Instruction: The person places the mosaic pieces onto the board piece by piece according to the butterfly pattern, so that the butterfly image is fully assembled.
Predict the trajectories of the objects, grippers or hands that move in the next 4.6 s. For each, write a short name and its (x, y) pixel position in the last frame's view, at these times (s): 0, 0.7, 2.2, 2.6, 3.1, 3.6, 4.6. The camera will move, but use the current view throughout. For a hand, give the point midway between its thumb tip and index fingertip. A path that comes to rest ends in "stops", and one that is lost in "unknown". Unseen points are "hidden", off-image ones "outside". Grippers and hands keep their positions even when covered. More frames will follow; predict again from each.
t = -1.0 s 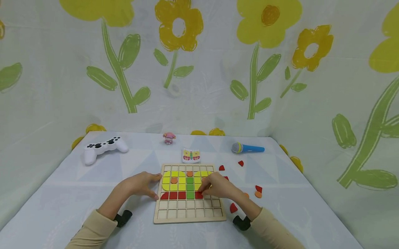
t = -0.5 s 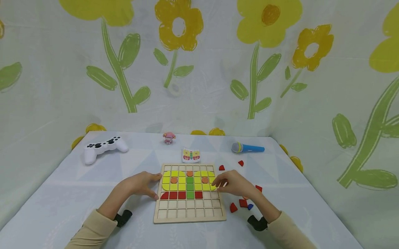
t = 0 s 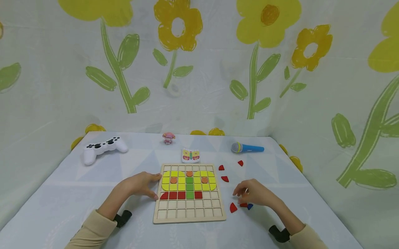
red square tile: (243, 204) (243, 203) (207, 194) stops
red quarter-circle tile: (233, 207) (233, 207) (233, 207) (233, 207) (233, 207) (233, 207) (228, 198)
right hand: (235, 200) (242, 205) (207, 192) (207, 194) (212, 198) (227, 208) (227, 198)

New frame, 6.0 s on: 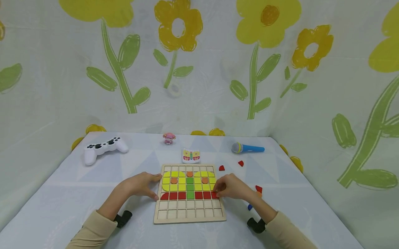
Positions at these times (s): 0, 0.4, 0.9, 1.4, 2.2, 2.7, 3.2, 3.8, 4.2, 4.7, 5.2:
red quarter-circle tile: (221, 168) (221, 168) (221, 168) (221, 168) (223, 169) (212, 173) (190, 190) (168, 202) (165, 203) stops
right hand: (213, 195) (214, 193) (220, 175) (220, 170) (221, 173) (211, 174) (187, 188) (165, 201) (162, 203) (161, 206) (162, 206)

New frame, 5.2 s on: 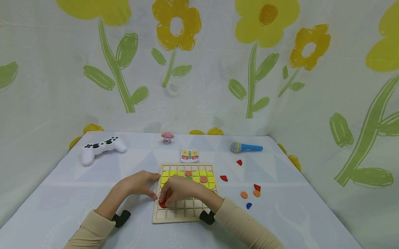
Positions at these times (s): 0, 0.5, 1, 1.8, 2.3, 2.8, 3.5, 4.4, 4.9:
orange round tile: (244, 195) (244, 195) (244, 195) (245, 194) (245, 193) (236, 191) (201, 193) (173, 201) (171, 204)
right hand: (161, 206) (167, 204) (187, 199) (235, 195) (242, 195) (233, 192) (198, 193) (170, 202) (169, 204)

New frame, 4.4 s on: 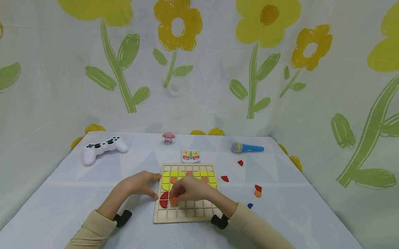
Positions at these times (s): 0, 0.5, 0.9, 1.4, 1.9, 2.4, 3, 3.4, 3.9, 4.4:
red quarter-circle tile: (258, 188) (258, 188) (258, 188) (258, 188) (258, 188) (258, 188) (258, 188) (258, 187) (257, 183) (244, 181)
right hand: (171, 202) (170, 204) (171, 205) (181, 203) (207, 197) (237, 189) (255, 187) (257, 188) (255, 186) (242, 183)

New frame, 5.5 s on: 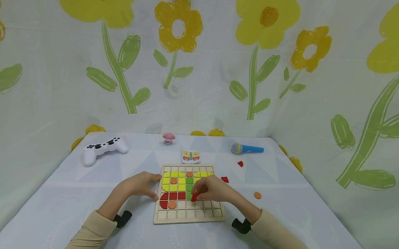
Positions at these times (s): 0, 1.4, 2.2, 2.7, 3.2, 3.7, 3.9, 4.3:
red quarter-circle tile: (195, 197) (180, 204) stops
right hand: (193, 198) (179, 205) (212, 193) (237, 200) (247, 209) (250, 207) (250, 206) (248, 208)

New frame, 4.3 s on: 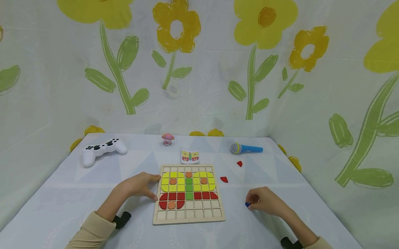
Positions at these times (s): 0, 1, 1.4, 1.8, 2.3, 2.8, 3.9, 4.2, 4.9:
blue semicircle tile: (247, 204) (210, 200) (194, 201) (189, 202) stops
red quarter-circle tile: (224, 179) (224, 179) (224, 179) (224, 179) (224, 179) hidden (224, 180) (224, 180) (209, 193)
right hand: (247, 208) (208, 203) (192, 205) (186, 206) (188, 205) (204, 195) (223, 182) (222, 182) (209, 195)

